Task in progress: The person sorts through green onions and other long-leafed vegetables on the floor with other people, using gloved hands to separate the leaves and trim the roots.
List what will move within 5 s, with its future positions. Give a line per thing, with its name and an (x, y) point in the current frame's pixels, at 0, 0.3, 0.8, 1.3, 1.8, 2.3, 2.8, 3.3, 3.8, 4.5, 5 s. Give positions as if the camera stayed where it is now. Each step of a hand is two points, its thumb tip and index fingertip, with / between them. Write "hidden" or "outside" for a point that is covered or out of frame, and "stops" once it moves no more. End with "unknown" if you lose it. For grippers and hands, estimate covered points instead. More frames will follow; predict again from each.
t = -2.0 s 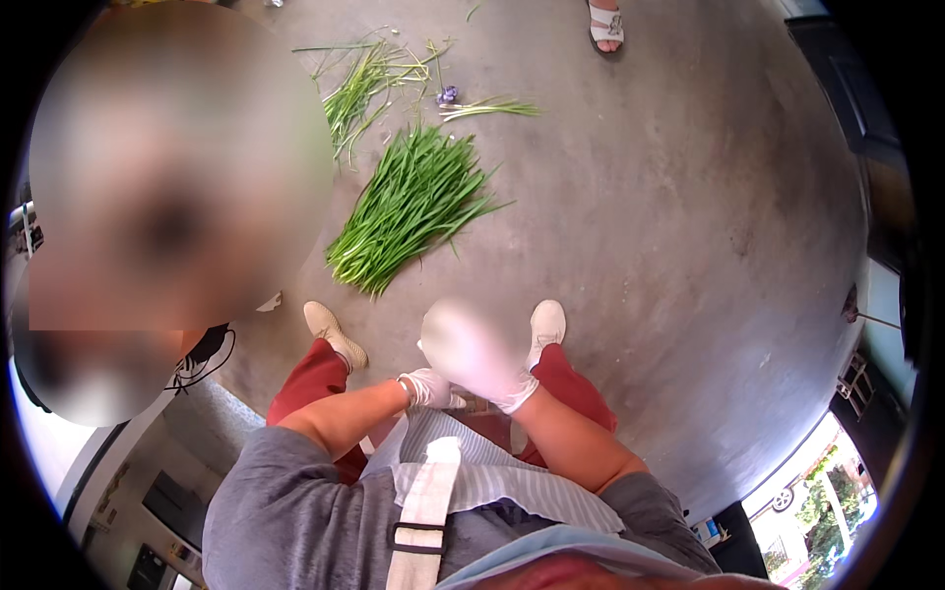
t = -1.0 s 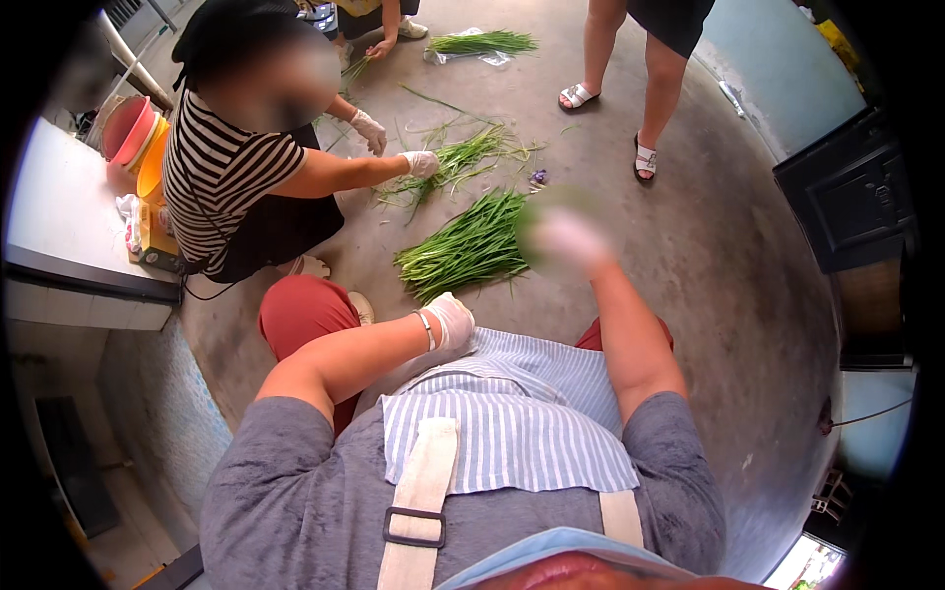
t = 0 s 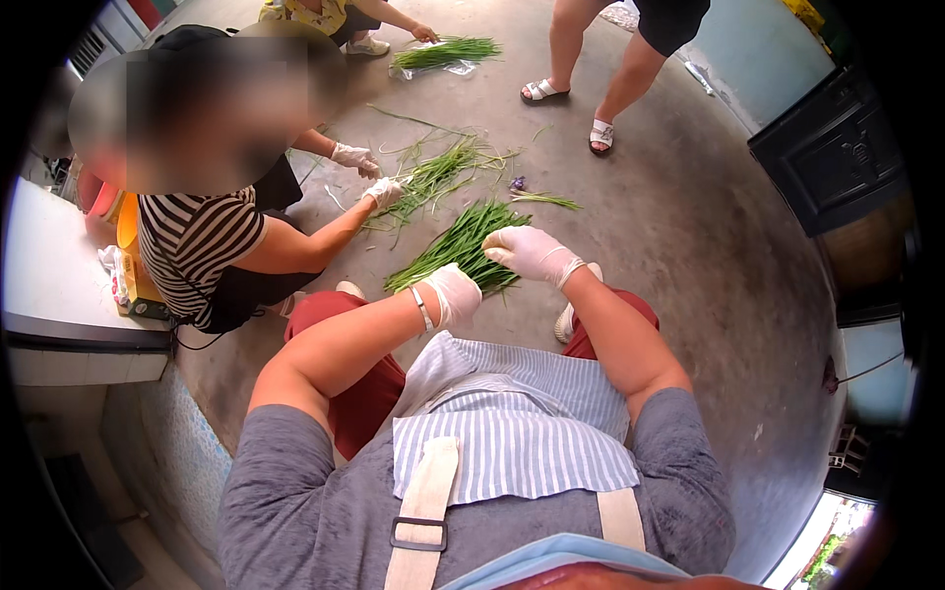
green onion stalk: hidden hidden hidden hidden hidden hidden hidden hidden hidden (419, 191) (450, 136)
left hand: (466, 321)/(461, 307) (505, 348)/(501, 346) (541, 351)/(533, 346) (514, 344)/(506, 336) (477, 331)/(469, 324) (434, 258)/(427, 252) (439, 210)/(419, 175) (424, 197)/(423, 195) (406, 233)/(405, 234) (412, 200)/(411, 203) (434, 167)/(436, 168)
right hand: (491, 254)/(492, 252) (414, 303)/(403, 287) (409, 317)/(380, 298) (428, 319)/(391, 285) (447, 297)/(449, 283) (494, 275)/(494, 254) (542, 217)/(536, 206) (538, 211)/(532, 198) (533, 233)/(526, 214) (521, 246)/(518, 227) (511, 165)/(498, 171)

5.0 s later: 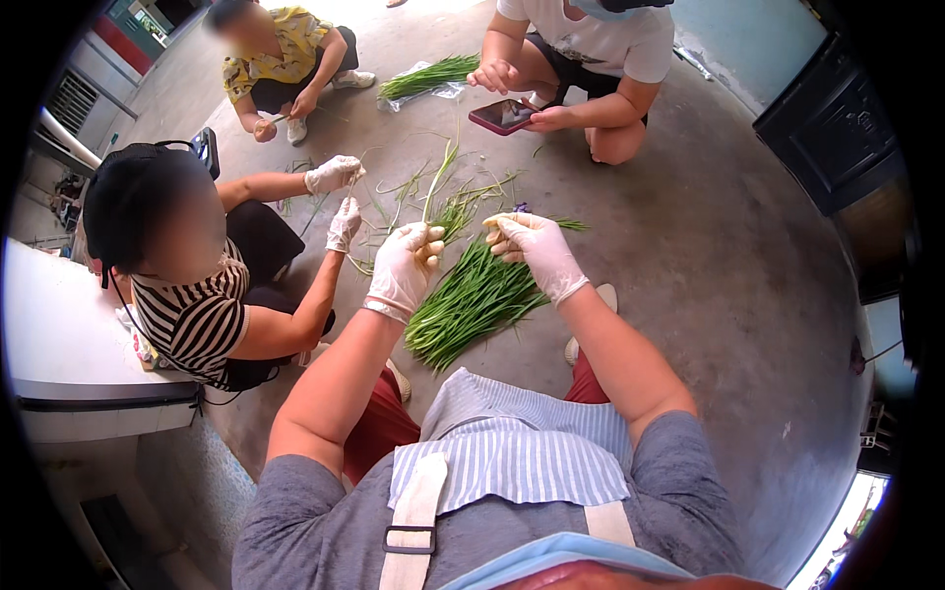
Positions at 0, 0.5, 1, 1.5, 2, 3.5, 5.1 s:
green onion stalk: (434, 189) (491, 211) (473, 239) (491, 248) (476, 261) (432, 250) (499, 260)
left hand: (421, 226)/(423, 226) (486, 275)/(486, 270) (471, 253)/(476, 248) (491, 268)/(497, 267) (475, 257)/(484, 254) (397, 220)/(415, 214) (505, 285)/(517, 297)
right hand: (502, 219)/(489, 226) (488, 243)/(479, 240) (483, 274)/(483, 276) (503, 221)/(489, 239) (493, 241)/(494, 244) (543, 330)/(550, 325) (505, 255)/(498, 259)

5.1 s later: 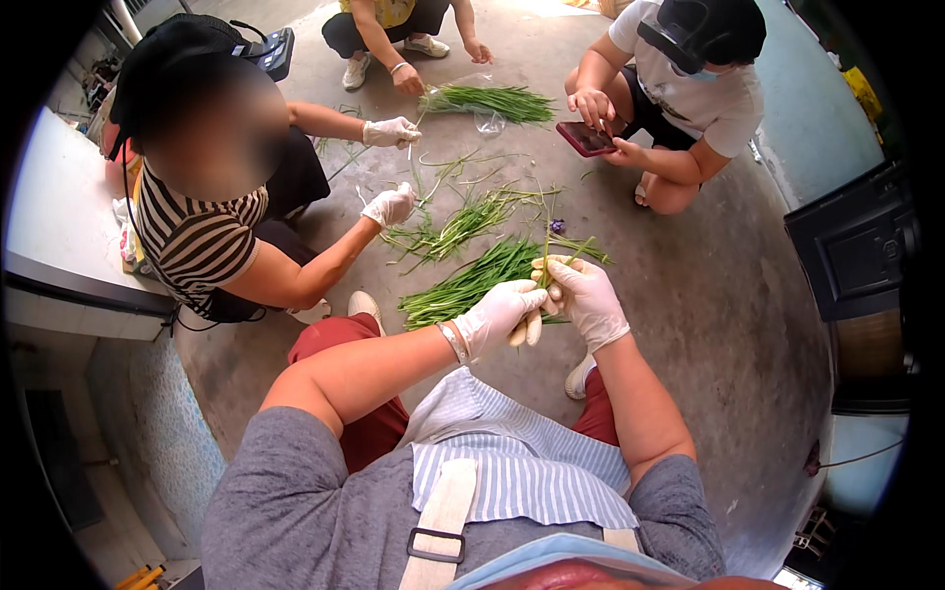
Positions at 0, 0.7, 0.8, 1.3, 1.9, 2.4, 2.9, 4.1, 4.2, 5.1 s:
green onion stalk: (545, 265) (540, 266) (546, 265) (539, 272) (547, 289) (521, 381) (537, 262) (516, 244) (510, 238) (559, 248)
left hand: (545, 293)/(553, 307) (538, 275)/(550, 299) (542, 276)/(553, 300) (538, 283)/(546, 296) (552, 310)/(551, 322) (523, 411)/(505, 417) (527, 283)/(532, 299) (510, 267)/(521, 276) (512, 265)/(521, 277) (538, 285)/(541, 289)
right hand: (553, 263)/(543, 265) (565, 255)/(546, 252) (560, 259)/(543, 253) (558, 259)/(545, 257) (553, 277)/(545, 289) (536, 330)/(536, 327) (537, 261)/(537, 265) (509, 314)/(514, 314) (523, 296)/(528, 291) (546, 274)/(542, 274)

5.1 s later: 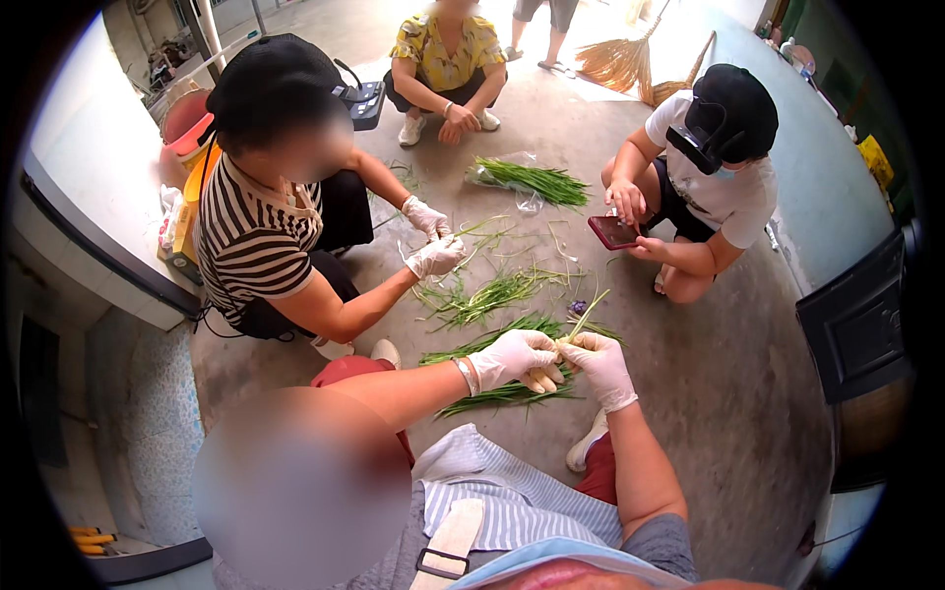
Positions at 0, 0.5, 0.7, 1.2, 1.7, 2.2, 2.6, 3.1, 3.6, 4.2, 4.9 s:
green onion stalk: (579, 323) (581, 325) (581, 323) (563, 322) (563, 333) (519, 292) (513, 287) (515, 278) (513, 280) (511, 285) (533, 286)
left hand: (556, 354)/(559, 358) (562, 340)/(565, 350) (565, 341)/(566, 351) (559, 337)/(561, 345) (562, 350)/(563, 357) (543, 311)/(549, 311) (548, 306)/(548, 311) (555, 298)/(554, 291) (555, 301)/(550, 296) (557, 310)/(556, 299) (557, 312)/(564, 301)
right hand: (564, 345)/(561, 346) (570, 339)/(567, 345) (571, 338)/(568, 344) (575, 337)/(571, 342) (569, 337)/(568, 341) (561, 343)/(567, 331) (556, 335)/(562, 328) (560, 322)/(565, 318) (558, 324)/(561, 325) (562, 326)/(565, 331) (561, 339)/(558, 339)

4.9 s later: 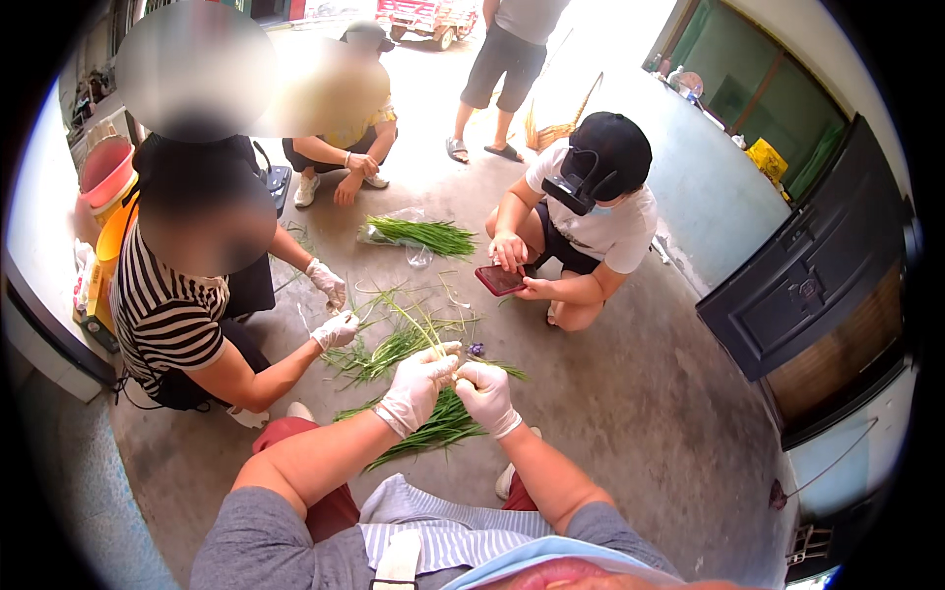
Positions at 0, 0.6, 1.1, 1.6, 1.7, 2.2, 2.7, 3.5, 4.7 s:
green onion stalk: (428, 336) (413, 322) (420, 321) (421, 319) (420, 320) (404, 347) (404, 330) (381, 420) hidden
left hand: (454, 358)/(459, 346) (431, 329)/(437, 341) (442, 335)/(450, 334) (457, 343)/(463, 343) (455, 347)/(460, 347) (457, 375)/(460, 372) (426, 351)/(433, 360) (353, 437)/(353, 435) (667, 188)/(728, 112)
right hand: (461, 381)/(459, 381) (475, 365)/(470, 370) (463, 356)/(452, 361) (465, 359)/(459, 364) (463, 364)/(458, 368) (469, 378)/(465, 388) (515, 367)/(518, 363) (521, 365)/(524, 358) (491, 373)/(496, 359)

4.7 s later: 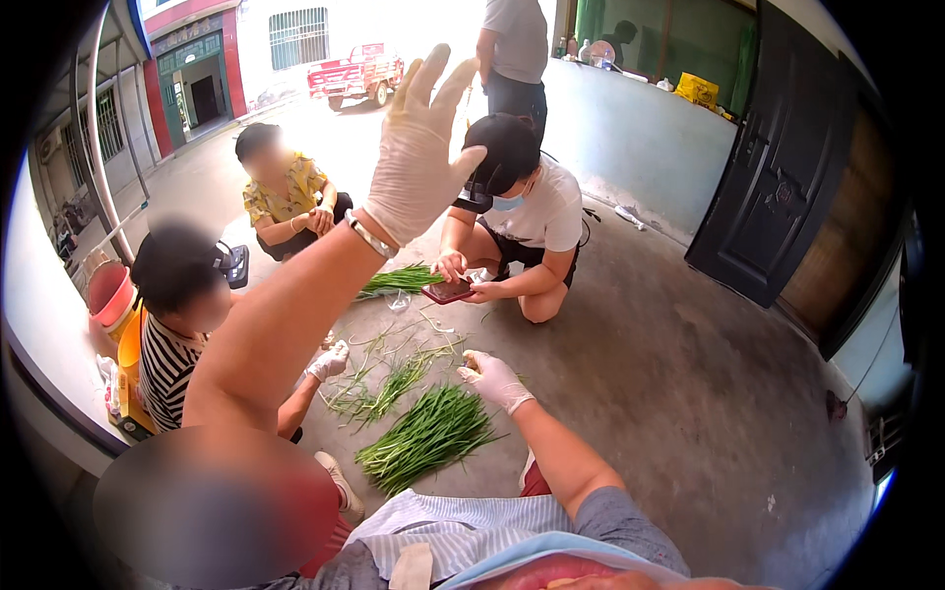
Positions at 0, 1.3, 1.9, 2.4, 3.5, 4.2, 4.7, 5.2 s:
left hand: (474, 157)/(473, 79) (489, 245)/(496, 178) (417, 462)/(410, 453) (421, 467)/(414, 463) (383, 408)/(382, 408) (374, 403)/(373, 400) (374, 399)/(375, 400) (379, 398)/(377, 400)
right hand: (460, 370)/(465, 359) (448, 394)/(453, 384) (456, 401)/(458, 390) (443, 389)/(444, 377) (448, 410)/(444, 392) (448, 418)/(441, 399) stops

